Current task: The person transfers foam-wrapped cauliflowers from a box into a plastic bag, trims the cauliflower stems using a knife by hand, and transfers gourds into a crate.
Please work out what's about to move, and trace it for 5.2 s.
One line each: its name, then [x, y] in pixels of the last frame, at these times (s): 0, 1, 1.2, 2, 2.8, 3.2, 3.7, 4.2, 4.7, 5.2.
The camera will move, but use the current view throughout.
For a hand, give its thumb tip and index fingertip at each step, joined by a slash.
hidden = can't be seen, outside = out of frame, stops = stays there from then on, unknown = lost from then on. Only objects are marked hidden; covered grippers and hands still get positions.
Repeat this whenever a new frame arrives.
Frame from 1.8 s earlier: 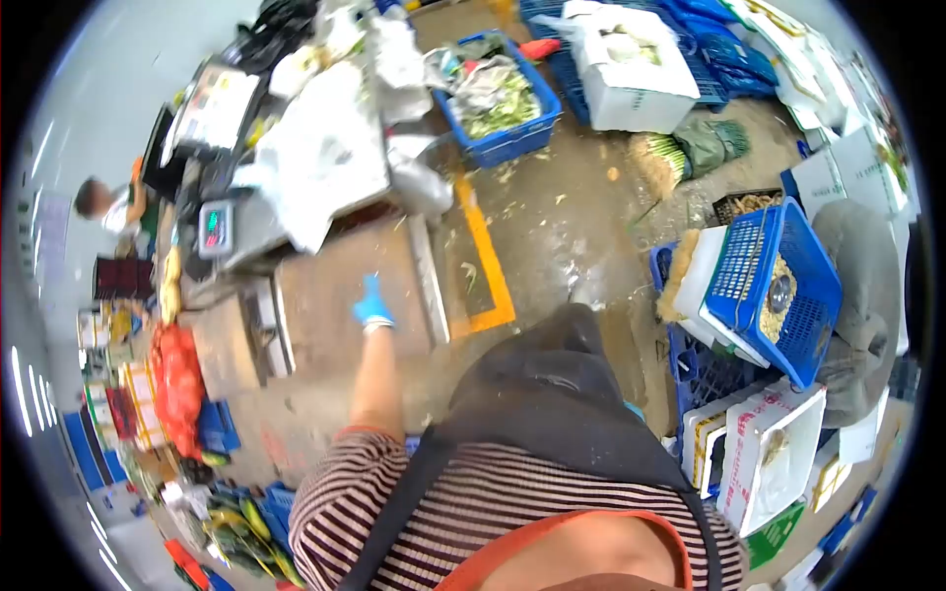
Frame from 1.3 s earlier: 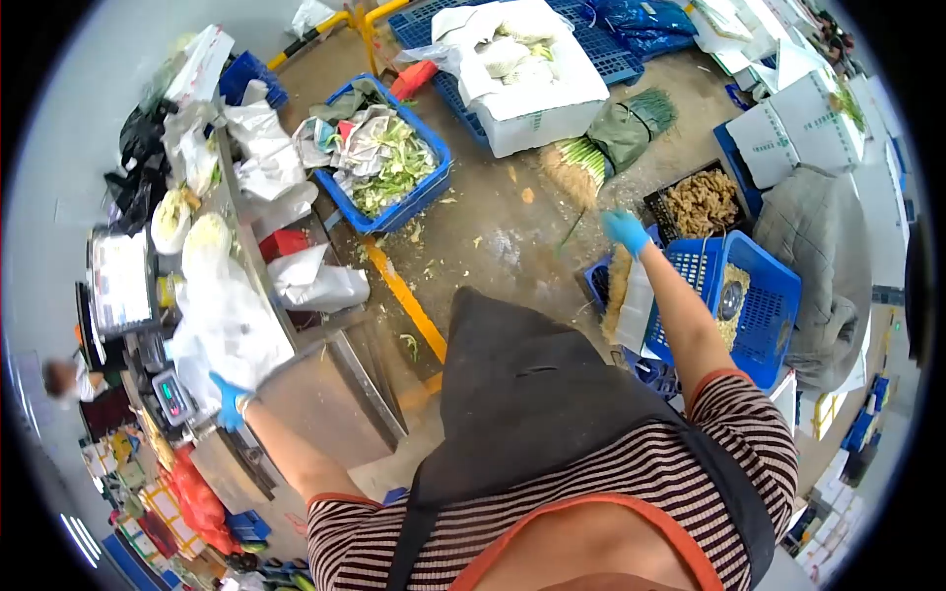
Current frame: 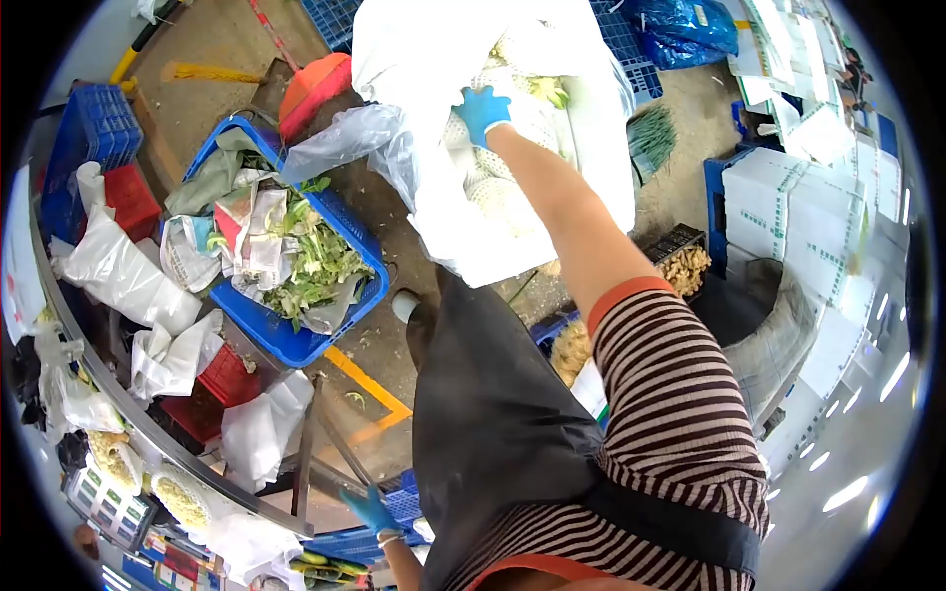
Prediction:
translucent plastic bag: [251, 544] [251, 544] [251, 538] [264, 573] [268, 307] [292, 279] [295, 273] [295, 280] [292, 297] [287, 319]
foam-wrapped cauliflower: [476, 130] [376, 385] [349, 448] [225, 512] [254, 318] [309, 226] [310, 226] [301, 232] [282, 275] hidden
foam-wrapped cauliflower: hidden hidden hidden hidden [531, 68] [536, 34] [540, 43] [530, 50] [469, 226] [280, 338]
left hand: [368, 488]/[342, 488] [282, 574]/outside outside outside [265, 446]/[258, 421] [294, 359]/[282, 345] [293, 350]/[290, 334] [302, 375]/[282, 356] [310, 395]/[324, 388] [289, 420]/[277, 402]
right hand: [469, 121]/[458, 98] [417, 357]/[384, 365] [328, 427]/[312, 419] [224, 507]/[216, 475] [361, 321]/[345, 305] [539, 69]/[532, 23] [543, 93]/[562, 38] [527, 60]/[550, 20] [554, 184]/[524, 177] [341, 335]/[324, 306]

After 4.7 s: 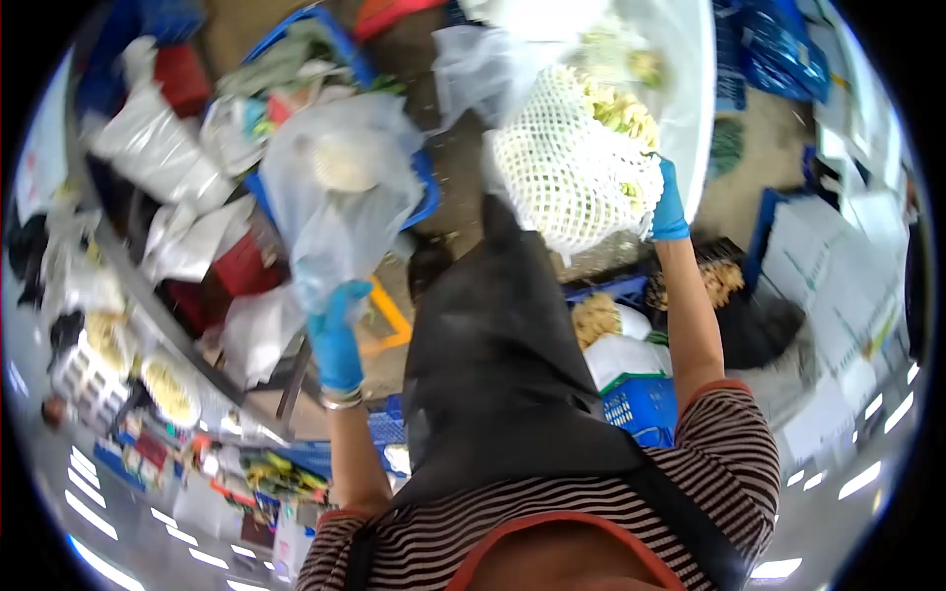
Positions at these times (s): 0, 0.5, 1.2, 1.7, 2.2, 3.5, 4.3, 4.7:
translucent plastic bag: [340, 192] [330, 220] [383, 179] [374, 182] [302, 248] [358, 209] [381, 180] [362, 201]
foam-wrapped cauliflower: [576, 160] [332, 226] [403, 151] [390, 158] [258, 270] [356, 207] [400, 156] [354, 195]
foam-wrapped cauliflower: hidden hidden [597, 63] [636, 109] [418, 193] [384, 188] [407, 160] [386, 181]
foam-wrapped cauliflower: [601, 98] [601, 98] [601, 98] [601, 98] [601, 98] [601, 98] [627, 90] [615, 131]
left hand: [343, 295]/[360, 291] [309, 318]/[301, 298] [353, 252]/[366, 258] [336, 261]/[350, 260] [318, 331]/[299, 307] [310, 282]/[316, 267] [340, 246]/[339, 232] [302, 265]/[297, 243]
right hand: [646, 152]/[617, 135] [391, 239]/[380, 206] [584, 57]/[613, 48] [652, 139]/[641, 122] [391, 257]/[392, 189] [560, 134]/[564, 115] [641, 103]/[651, 79] [610, 154]/[613, 129]

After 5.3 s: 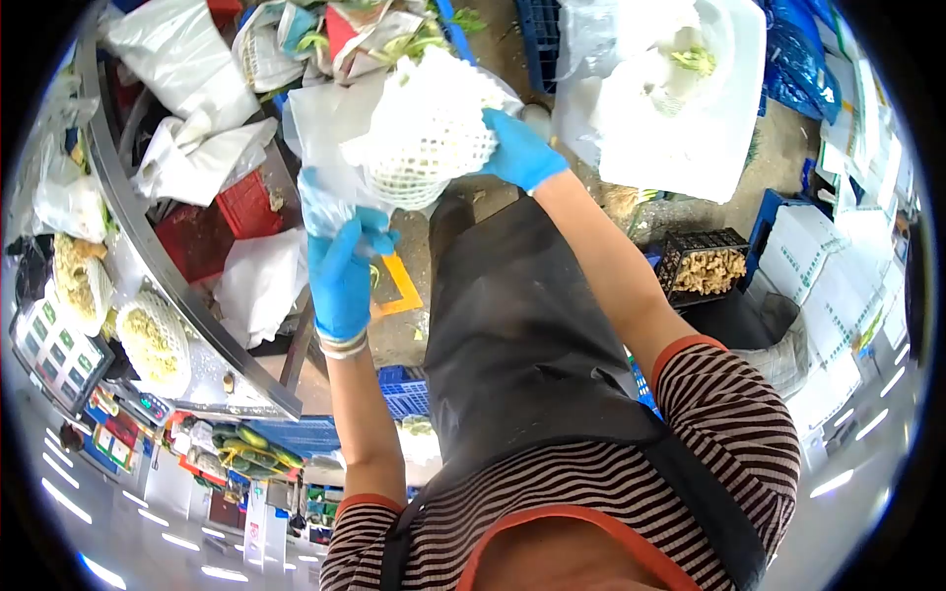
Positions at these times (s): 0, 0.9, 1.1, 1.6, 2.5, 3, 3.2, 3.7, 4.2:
translucent plastic bag: [340, 140] [321, 170] [384, 156] [480, 105] [499, 90] [471, 99] [459, 104] [408, 125] [361, 156]
foam-wrapped cauliflower: [426, 126] [422, 118] [412, 128] [524, 81] [501, 46] [480, 49] [468, 52] [422, 75] [374, 100]
foam-wrapped cauliflower: [658, 133] [658, 133] [658, 133] [658, 133] [674, 103] [672, 99] [718, 116] [646, 128] [363, 151]
left hand: [350, 224]/[346, 190] [335, 210]/[295, 177] [369, 217]/[333, 176] [301, 216]/[337, 186] [447, 121]/[441, 118] [404, 155]/[409, 149] [376, 174]/[386, 166] [364, 228]/[370, 214] [313, 232]/[311, 216]
right hand: [477, 111]/[458, 106] [466, 124]/[449, 118] [420, 151]/[443, 122] [690, 123]/[691, 114] [680, 118]/[693, 84] [690, 130]/[698, 101] [727, 154]/[738, 144] [674, 198]/[691, 175] [422, 187]/[409, 180]

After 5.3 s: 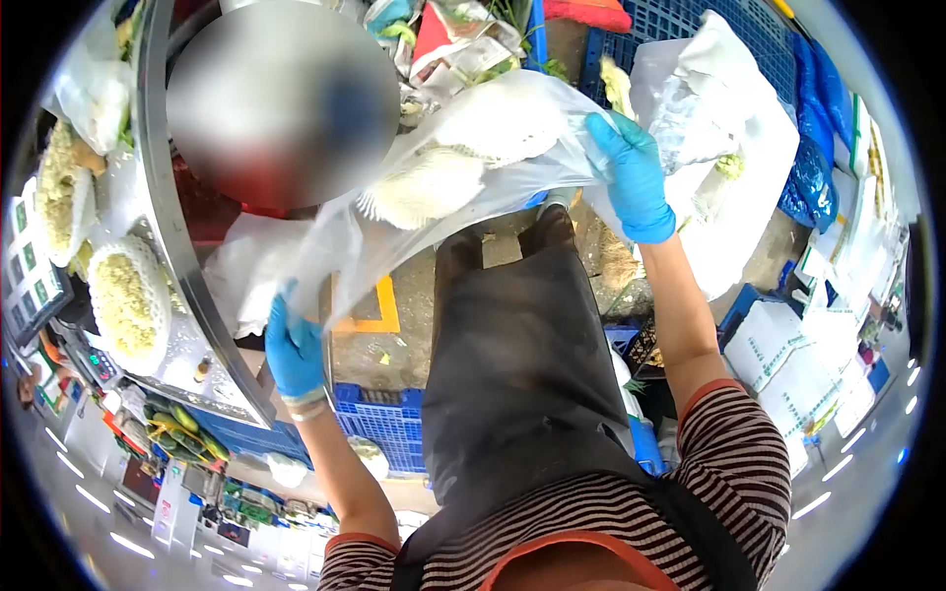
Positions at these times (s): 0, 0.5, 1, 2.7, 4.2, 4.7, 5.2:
translucent plastic bag: [451, 163] [533, 156] [555, 162] [569, 160] [568, 149] [563, 145] [564, 191]
foam-wrapped cauliflower: [421, 186] [504, 180] [535, 178] hidden hidden hidden hidden
foam-wrapped cauliflower: hidden [764, 229] [693, 216] [568, 129] [632, 132] [637, 147] [662, 209]
foam-wrapped cauliflower: hidden hidden [668, 192] hidden [720, 202] [757, 231] [730, 296]
left hand: [293, 308]/[291, 284] [446, 297]/[469, 286] [507, 248]/[518, 237] [531, 294]/[487, 245] [577, 225]/[552, 198] [514, 256]/[516, 229] [435, 333]/[443, 358]
right hand: [597, 113]/[589, 112] [649, 111]/[667, 68] [693, 232]/[704, 209] [472, 152]/[506, 115] [713, 214]/[726, 210] [784, 250]/[785, 220] [775, 280]/[770, 233]

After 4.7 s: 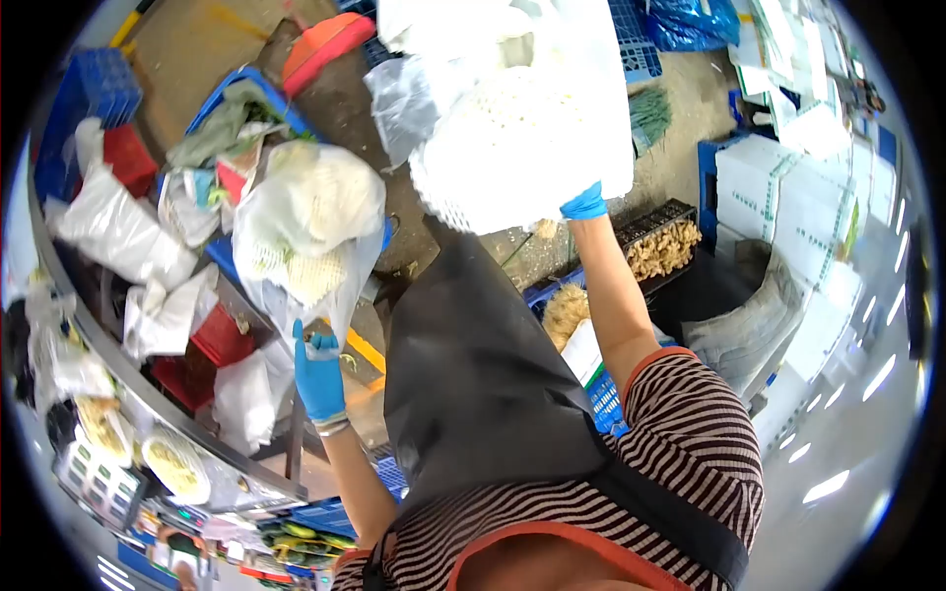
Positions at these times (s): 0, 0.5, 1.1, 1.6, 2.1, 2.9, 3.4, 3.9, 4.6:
translucent plastic bag: [307, 229] [296, 253] [369, 572] outside outside [294, 561] [297, 517] [288, 503] [288, 503]
foam-wrapped cauliflower: [333, 195] [291, 268] hidden hidden hidden hidden hidden hidden hidden
foam-wrapped cauliflower: [495, 155] [412, 297] [267, 394] [307, 525] [312, 553] [251, 542] [265, 546] [277, 550] [310, 581]
curved knife with wooden handle: hidden [244, 481] [244, 481] [244, 481] [244, 481] [244, 481] [244, 481] [246, 492] [249, 508]
left hand: [302, 344]/[304, 320] [278, 418]/[291, 429] outside outside outside outside [326, 566]/[320, 563] [315, 583]/[312, 581] [289, 575]/[288, 566]
right hand: [565, 136]/[548, 100] [453, 241]/[415, 195] [221, 376]/[186, 344] [284, 530]/[267, 511] [289, 551]/[285, 538] [230, 536]/[240, 530] unknown

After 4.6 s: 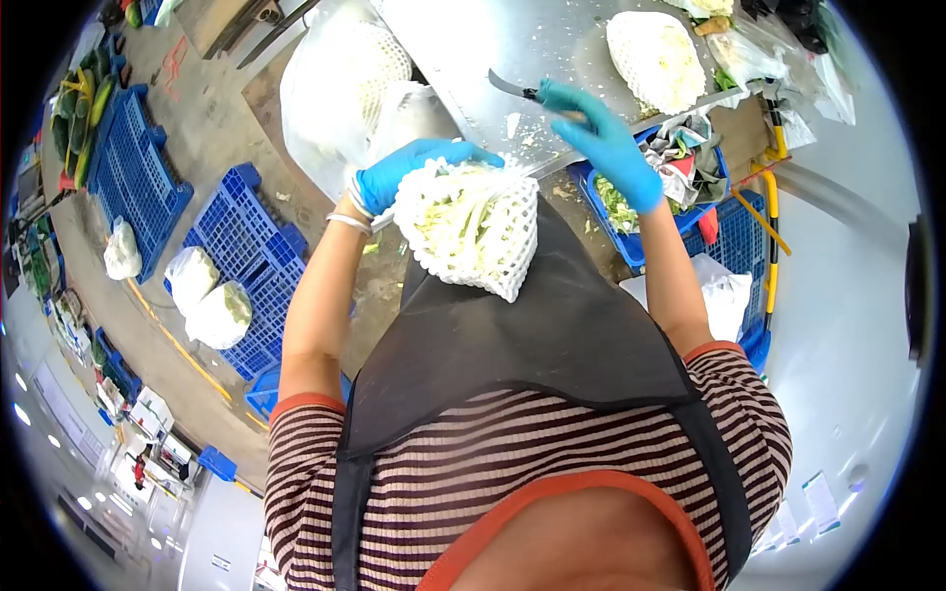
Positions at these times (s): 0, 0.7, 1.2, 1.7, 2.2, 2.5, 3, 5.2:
foam-wrapped cauliflower: [469, 225] [485, 241] [517, 227] [546, 215] [523, 190] [528, 172] [525, 174] hidden
curved knife with wooden handle: [529, 93] [516, 210] [539, 216] [546, 202] [589, 222] [577, 202] [577, 204] hidden
left hand: [466, 153]/[495, 162] [467, 194]/[485, 179] [509, 178]/[520, 177] [551, 163]/[560, 168] [514, 164]/[531, 155] [509, 137]/[526, 137] [509, 147]/[527, 143] unknown
right hand: [554, 129]/[546, 90] [551, 210]/[550, 219] [583, 225]/[589, 228] [596, 212]/[593, 214] [633, 201]/[623, 221] [584, 154]/[560, 133] [581, 150]/[553, 139] unknown

